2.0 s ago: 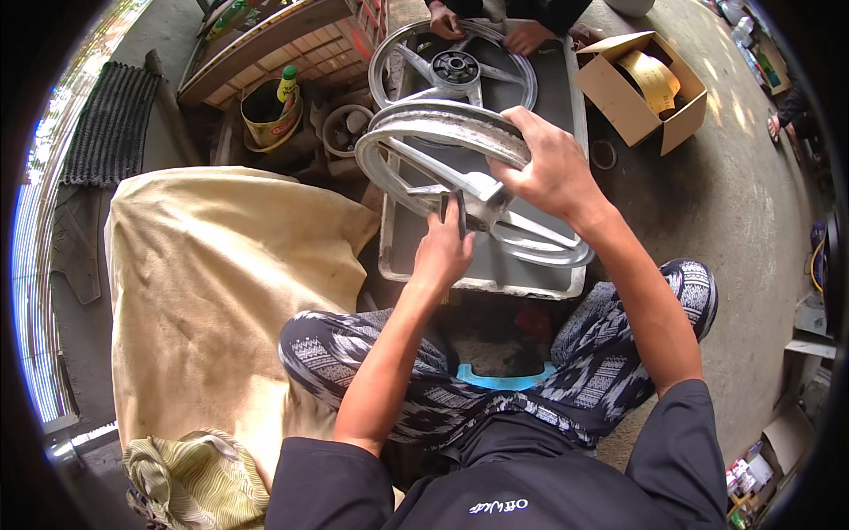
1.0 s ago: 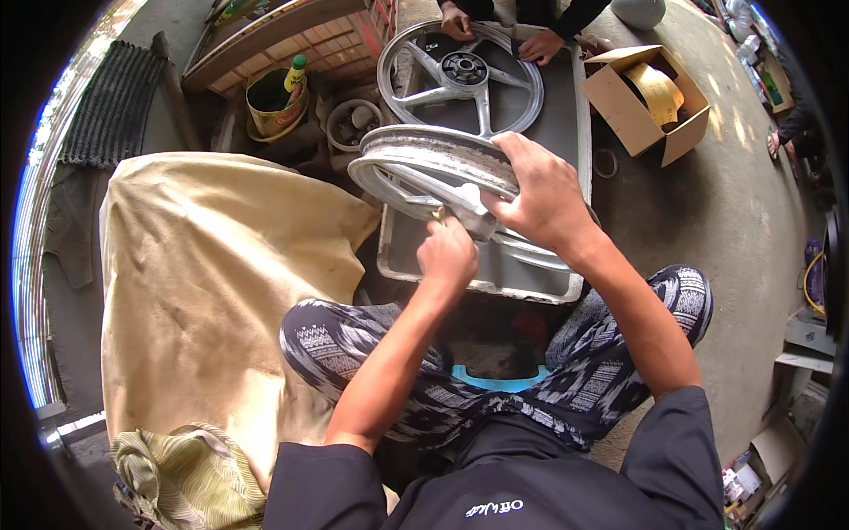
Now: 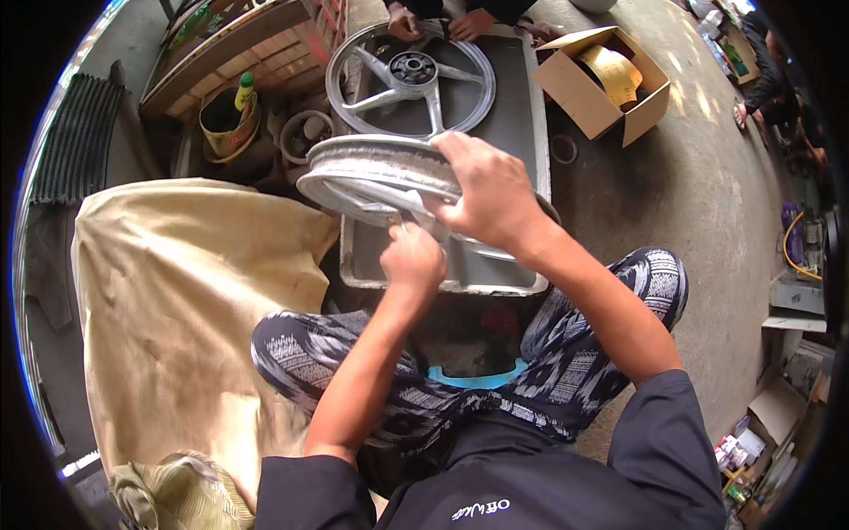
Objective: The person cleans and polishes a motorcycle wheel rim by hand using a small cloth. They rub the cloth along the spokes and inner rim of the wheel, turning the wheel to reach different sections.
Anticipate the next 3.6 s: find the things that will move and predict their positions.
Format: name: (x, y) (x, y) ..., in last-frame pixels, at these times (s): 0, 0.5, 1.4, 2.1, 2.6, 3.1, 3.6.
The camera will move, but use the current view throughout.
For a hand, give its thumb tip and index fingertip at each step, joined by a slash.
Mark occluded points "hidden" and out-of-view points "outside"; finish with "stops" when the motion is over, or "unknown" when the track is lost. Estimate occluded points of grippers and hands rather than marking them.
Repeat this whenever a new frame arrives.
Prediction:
small folded polishing cloth: (397, 220) (402, 215) (424, 227) (419, 226) (410, 226) (406, 225) (398, 223)
left hand: (428, 241)/(411, 229) (436, 240)/(412, 221) (453, 256)/(422, 227) (448, 250)/(423, 232) (443, 247)/(415, 231) (445, 251)/(420, 237) (440, 244)/(415, 229)
right hand: (432, 194)/(437, 146) (443, 185)/(450, 138) (441, 177)/(452, 132) (450, 183)/(460, 139) (445, 192)/(453, 145) stops

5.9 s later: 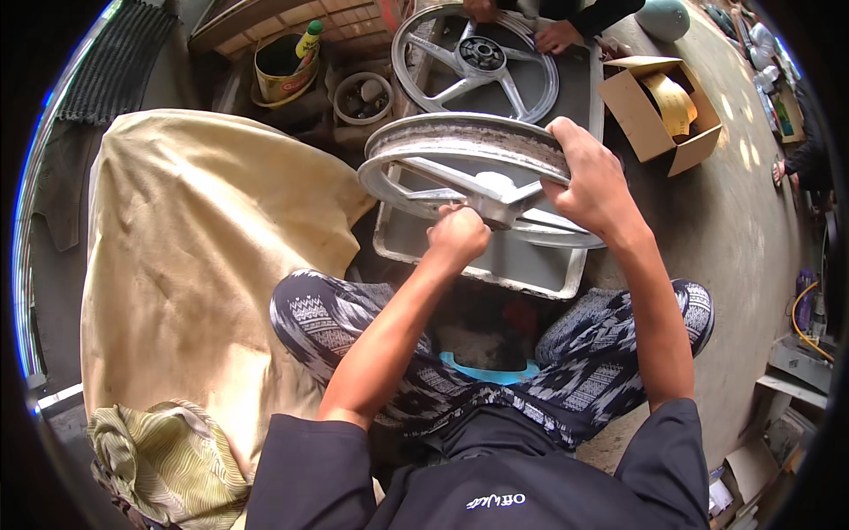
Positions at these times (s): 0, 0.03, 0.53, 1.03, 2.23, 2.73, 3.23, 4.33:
small folded polishing cloth: (452, 208) (456, 207) (459, 202) (458, 206) (451, 197) (449, 198) (440, 201) (448, 188)
left hand: (475, 228)/(464, 222) (476, 228)/(465, 222) (479, 226)/(467, 225) (477, 230)/(467, 227) (486, 223)/(469, 218) (486, 226)/(468, 216) (478, 226)/(462, 220) (476, 221)/(457, 200)
right hand: (546, 176)/(546, 132) (546, 177)/(545, 132) (545, 174)/(547, 129) (543, 173)/(544, 134) (540, 172)/(544, 131) (537, 173)/(542, 134) (531, 177)/(535, 138) (515, 175)/(530, 123)

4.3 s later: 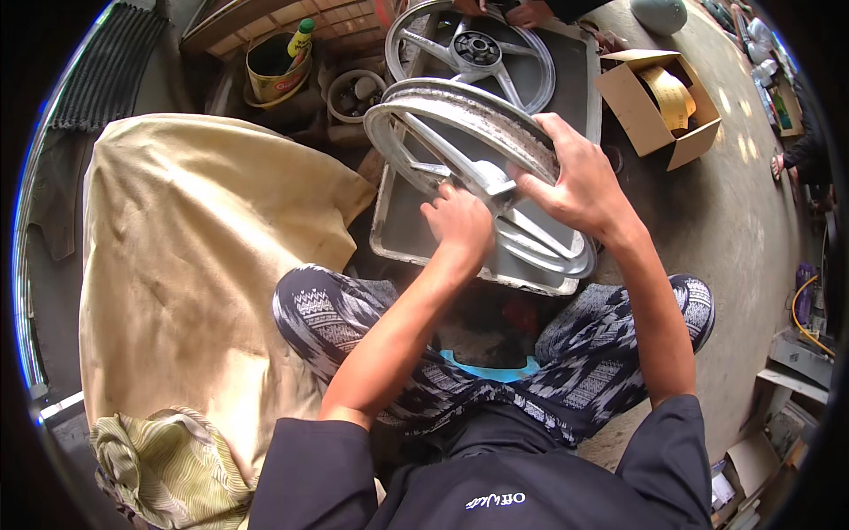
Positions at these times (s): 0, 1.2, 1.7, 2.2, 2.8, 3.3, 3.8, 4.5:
silver spoked motorcycle wheel rim: (482, 179) (483, 175) (486, 173) (489, 168) (496, 168) (489, 176) stops
small folded polishing cloth: (447, 187) (467, 192) (466, 190) (475, 185) (456, 175) (473, 196) (460, 191) (446, 186)
left hand: (475, 220)/(456, 199) (486, 219)/(465, 187) (487, 224)/(468, 188) (492, 220)/(475, 182) (475, 217)/(457, 179) (489, 229)/(468, 190) (479, 216)/(462, 190) (474, 217)/(453, 187)
right hand: (515, 175)/(530, 121) (512, 161)/(532, 116) (512, 162)/(534, 116) (517, 139)/(537, 107) (524, 144)/(545, 114) (513, 161)/(535, 118) (506, 166)/(526, 121) (504, 169)/(524, 121)

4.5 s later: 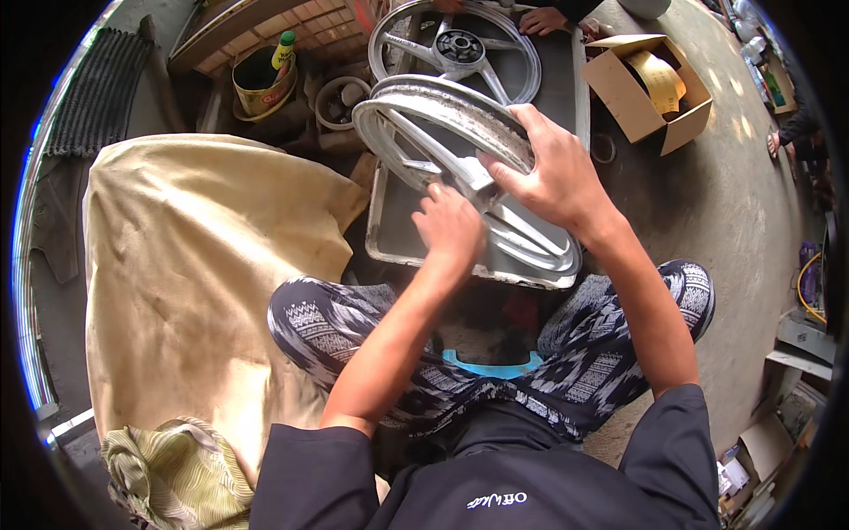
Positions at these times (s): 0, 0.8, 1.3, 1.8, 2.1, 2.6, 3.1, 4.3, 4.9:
small folded polishing cloth: (435, 187) (445, 190) (449, 200) (429, 185) (434, 186) (437, 186) (451, 200) (432, 190) (436, 191)
left hand: (465, 216)/(443, 187) (469, 214)/(452, 198) (469, 221)/(450, 204) (462, 213)/(445, 199) (467, 213)/(444, 190) (468, 214)/(444, 193) (473, 223)/(453, 208) (466, 220)/(444, 204) (465, 226)/(441, 200)

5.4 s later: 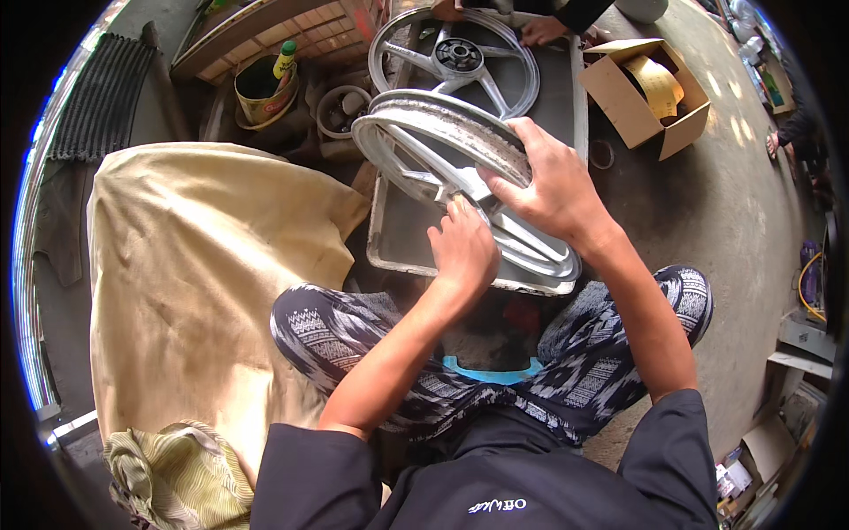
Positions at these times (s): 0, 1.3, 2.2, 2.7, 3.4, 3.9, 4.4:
left hand: (475, 228)/(452, 198) (456, 207)/(455, 179) (456, 214)/(452, 184) (463, 211)/(452, 186) (459, 214)/(451, 190) (460, 212)/(453, 188) (466, 209)/(452, 190)
right hand: (490, 178)/(508, 125) (500, 166)/(520, 121) (506, 162)/(512, 104) (518, 157)/(512, 100) stops

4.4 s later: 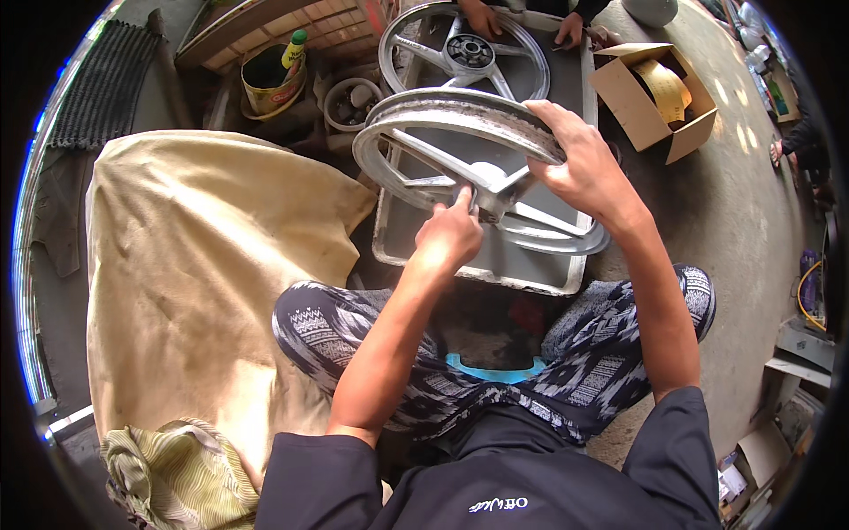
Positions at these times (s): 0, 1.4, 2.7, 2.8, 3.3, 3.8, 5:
left hand: (477, 206)/(461, 187) (481, 216)/(468, 191) (489, 215)/(473, 191) (491, 216)/(475, 192) (485, 213)/(467, 189) (486, 216)/(471, 191) (481, 236)/(474, 201)
right hand: (534, 160)/(528, 104) (550, 158)/(530, 102) (550, 149)/(534, 100) (550, 149)/(534, 100) (548, 154)/(530, 103) (551, 150)/(536, 99) (547, 157)/(534, 101)

